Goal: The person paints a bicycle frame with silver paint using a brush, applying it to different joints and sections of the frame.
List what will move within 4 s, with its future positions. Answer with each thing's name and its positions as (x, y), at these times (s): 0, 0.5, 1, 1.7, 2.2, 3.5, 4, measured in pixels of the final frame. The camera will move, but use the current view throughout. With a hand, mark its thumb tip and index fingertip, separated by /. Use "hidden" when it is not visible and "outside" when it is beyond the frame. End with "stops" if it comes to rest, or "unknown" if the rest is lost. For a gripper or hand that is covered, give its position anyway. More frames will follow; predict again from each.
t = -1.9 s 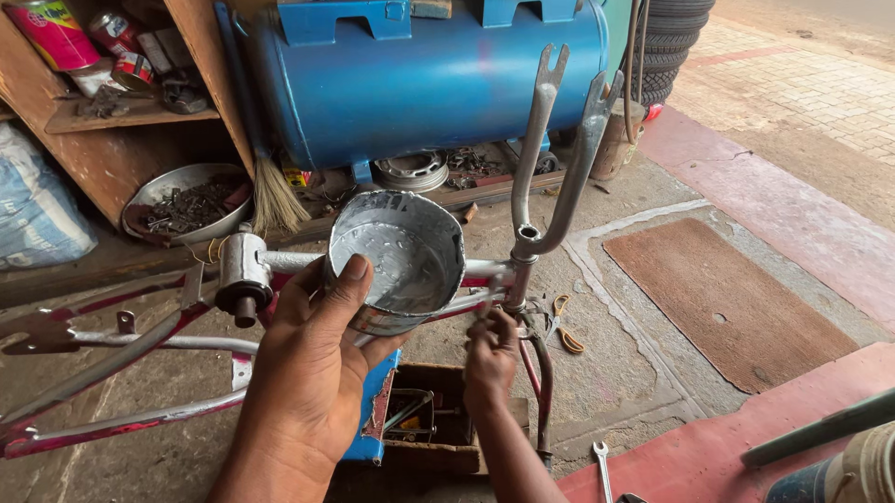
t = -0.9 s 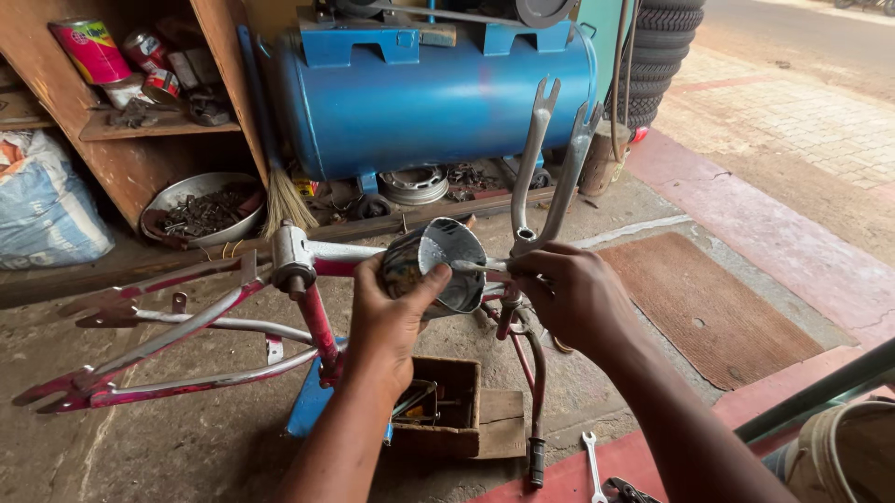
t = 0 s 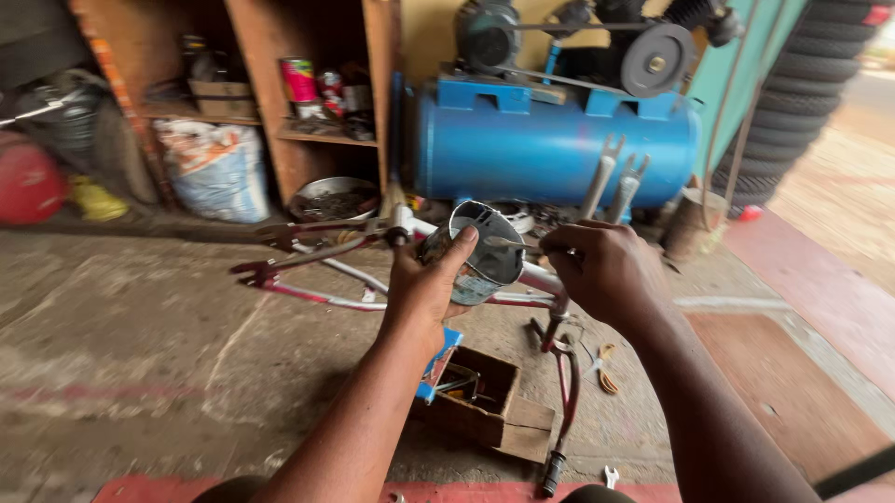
tin of silver paint: (475, 253) (429, 252) (419, 286) (426, 313) stops
small paintbrush: (534, 249) (546, 278) (547, 320) (506, 315) (554, 320) (544, 319) (494, 300)
left hand: (472, 235)/(439, 240) (408, 238)/(416, 246) (386, 275)/(396, 292) (393, 300)/(399, 305) (395, 304)/(398, 307) (397, 305)/(401, 305) (393, 306)/(392, 305)
right hand: (557, 252)/(549, 249) (543, 291)/(539, 279) (538, 327)/(546, 321) (501, 314)/(503, 306) (546, 325)/(552, 320) (547, 323)/(547, 317) (490, 312)/(490, 302)

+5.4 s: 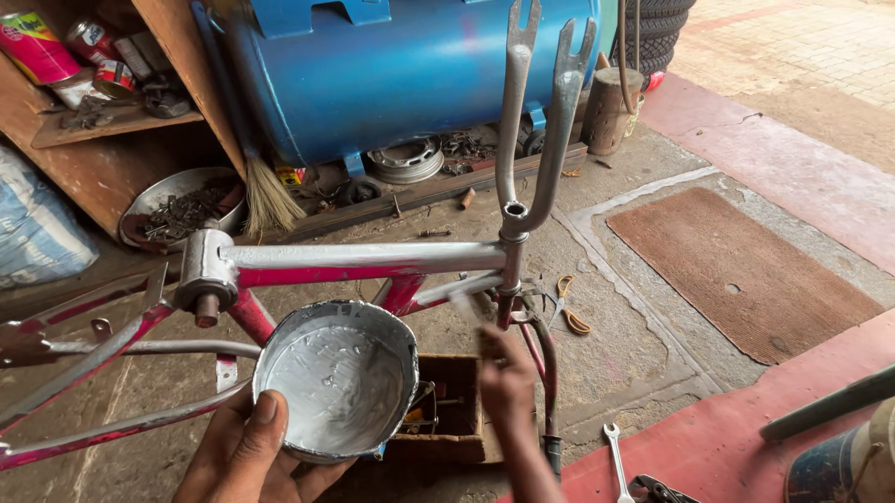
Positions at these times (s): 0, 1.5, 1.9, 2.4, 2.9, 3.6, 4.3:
tin of silver paint: (336, 380) (334, 372) (360, 371) (349, 356) (315, 373) (259, 375) (77, 383)
small paintbrush: (478, 330) (499, 309) (503, 257) (438, 338) (402, 384) (417, 335) (281, 311)
left hand: (269, 397)/(288, 373) (287, 401)/(289, 381) (324, 375)/(326, 373) (328, 385)/(309, 368) (313, 407)/(255, 365) (212, 406)/(216, 396) outside/(37, 395)
right hand: (483, 343)/(479, 333) (502, 336)/(499, 322) (537, 287)/(528, 269) (476, 347)/(472, 332) (439, 385)/(426, 370) (443, 364)/(429, 356) (280, 326)/(282, 315)

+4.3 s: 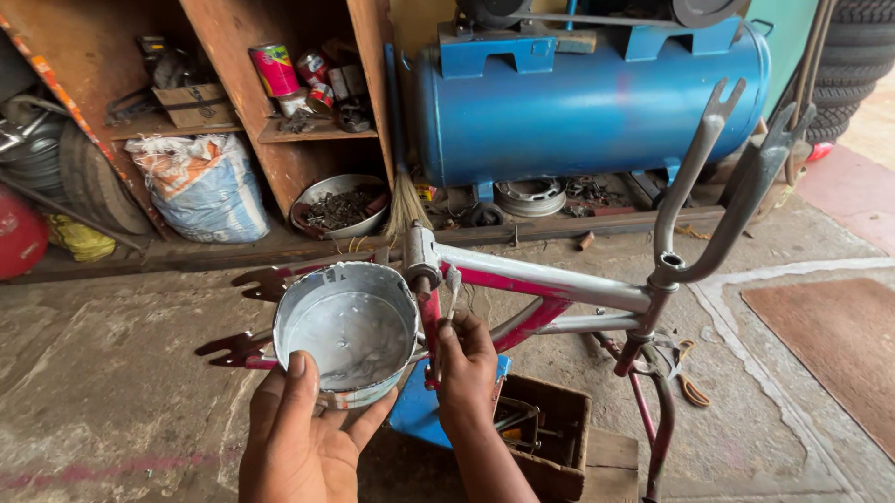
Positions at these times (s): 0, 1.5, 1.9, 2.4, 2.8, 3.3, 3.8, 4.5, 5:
tin of silver paint: (345, 333) (369, 327) (389, 334) (395, 332) (424, 327) (423, 329) (447, 339) (438, 349) (434, 352)
small paintbrush: (447, 316) (472, 313) (562, 335) (572, 337) (496, 323) (507, 324) (520, 328) (511, 381) (515, 352)
left hand: (293, 358)/(314, 333) (317, 358)/(333, 336) (340, 361)/(348, 342) (350, 357)/(364, 331) (378, 355)/(384, 323) (384, 350)/(380, 329) (445, 365)/(395, 335) (440, 379)/(382, 340) (432, 373)/(387, 347)
right hand: (445, 328)/(446, 319) (464, 328)/(466, 318) (550, 349)/(556, 342) (565, 351)/(568, 344) (495, 338)/(499, 323) (511, 348)/(503, 337) (561, 324)/(547, 320) (543, 370)/(527, 367) (561, 354)/(546, 353)

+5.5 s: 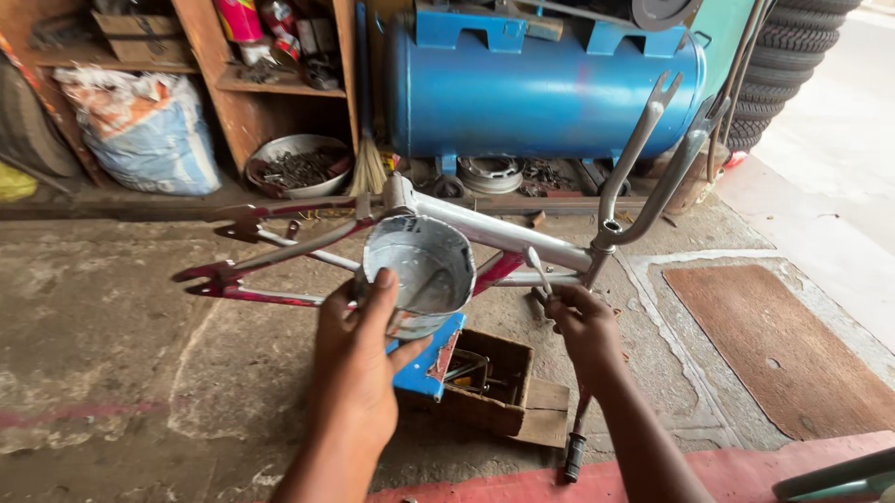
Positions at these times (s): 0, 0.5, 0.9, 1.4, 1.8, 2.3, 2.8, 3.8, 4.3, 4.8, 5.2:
tin of silver paint: (417, 275) (407, 263) (418, 260) (417, 260) (412, 257) (402, 261) (418, 250) (402, 252) (428, 269) stops
small paintbrush: (545, 285) (524, 277) (541, 281) (562, 287) (554, 298) (491, 285) (464, 283) (549, 275) (550, 280) (549, 284) (489, 319)
left hand: (386, 278)/(378, 284) (370, 263)/(380, 273) (380, 263)/(384, 273) (374, 265)/(384, 259) (372, 262)/(382, 261) (359, 266)/(374, 261) (376, 257)/(393, 249) (359, 262)/(358, 254) (385, 277)/(378, 269) (393, 277)/(385, 266) (389, 277)/(384, 262)
right hand: (549, 304)/(543, 292) (541, 285)/(536, 276) (557, 289)/(554, 285) (575, 291)/(567, 284) (546, 319)/(547, 309) (485, 296)/(486, 285) (466, 287)/(464, 273) (557, 295)/(553, 287) (559, 294)/(556, 287) (552, 296)/(546, 287) (501, 331)/(494, 323)

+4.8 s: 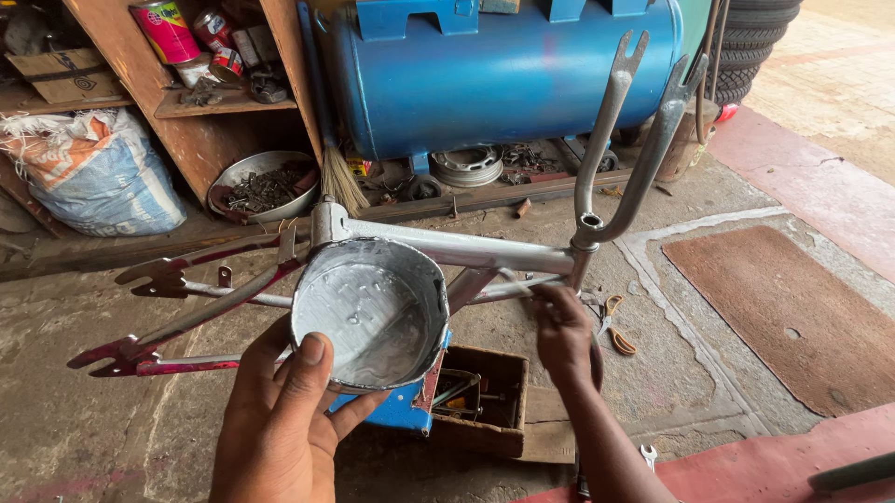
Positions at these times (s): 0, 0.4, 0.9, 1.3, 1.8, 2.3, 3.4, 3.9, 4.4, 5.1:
tin of silver paint: (369, 313) (361, 312) (370, 317) (366, 317) (362, 319) (356, 323) (368, 340) (367, 344) (378, 339) (388, 337)
small paintbrush: (529, 291) (468, 335) (464, 344) (487, 333) (506, 324) (529, 338) (533, 325) (461, 336) (486, 345) (509, 302)
left hand: (310, 337)/(314, 313) (299, 341)/(309, 311) (314, 342)/(323, 310) (316, 342)/(321, 310) (308, 344)/(304, 316) (303, 346)/(298, 314) (312, 357)/(328, 335) (312, 362)/(328, 337) (321, 361)/(340, 330) (343, 353)/(346, 342)
right hand: (533, 304)/(526, 294) (482, 348)/(475, 339) (477, 326)/(472, 319) (511, 306)/(498, 304) (523, 305)/(510, 300) (540, 322)/(530, 324) (530, 349)/(536, 326) (468, 363)/(468, 344) (484, 349)/(479, 341) (509, 333)/(504, 319)

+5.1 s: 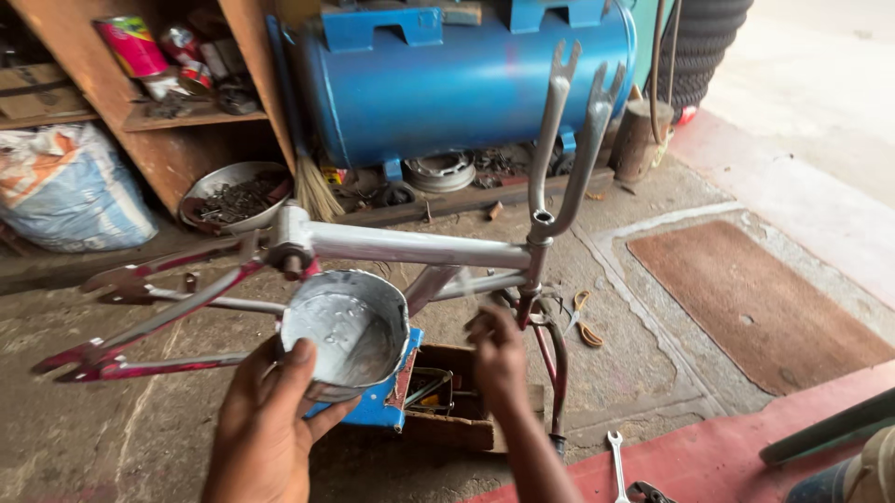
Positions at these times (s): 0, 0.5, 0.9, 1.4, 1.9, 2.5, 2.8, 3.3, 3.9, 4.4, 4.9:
tin of silver paint: (345, 333) (316, 332) (290, 337) (293, 336) (210, 346) (80, 389) (108, 387) (120, 387) (116, 379) (110, 377) (86, 368)
small paintbrush: (473, 299) (374, 311) (367, 322) (374, 320) (380, 355) (306, 310) (307, 306) (311, 338) (353, 288) (442, 303) (314, 304)
left hand: (299, 348)/(306, 340) (306, 344)/(275, 331) (276, 348)/(254, 340) (279, 346)/(256, 345) (154, 356)/(183, 365) outside/(58, 383) (15, 404)/(85, 387) (26, 403)/(87, 389) (32, 405)/(85, 382) (19, 410)/(79, 378) outside/(56, 390)
right hand: (474, 329)/(468, 316) (403, 304)/(387, 302) (404, 320)/(394, 318) (411, 313)/(395, 308) (383, 350)/(371, 347) (305, 309)/(305, 299) (303, 308)/(307, 299) (318, 323)/(313, 317) (351, 274)/(336, 268) (442, 288)/(425, 283) (326, 324)/(325, 306)

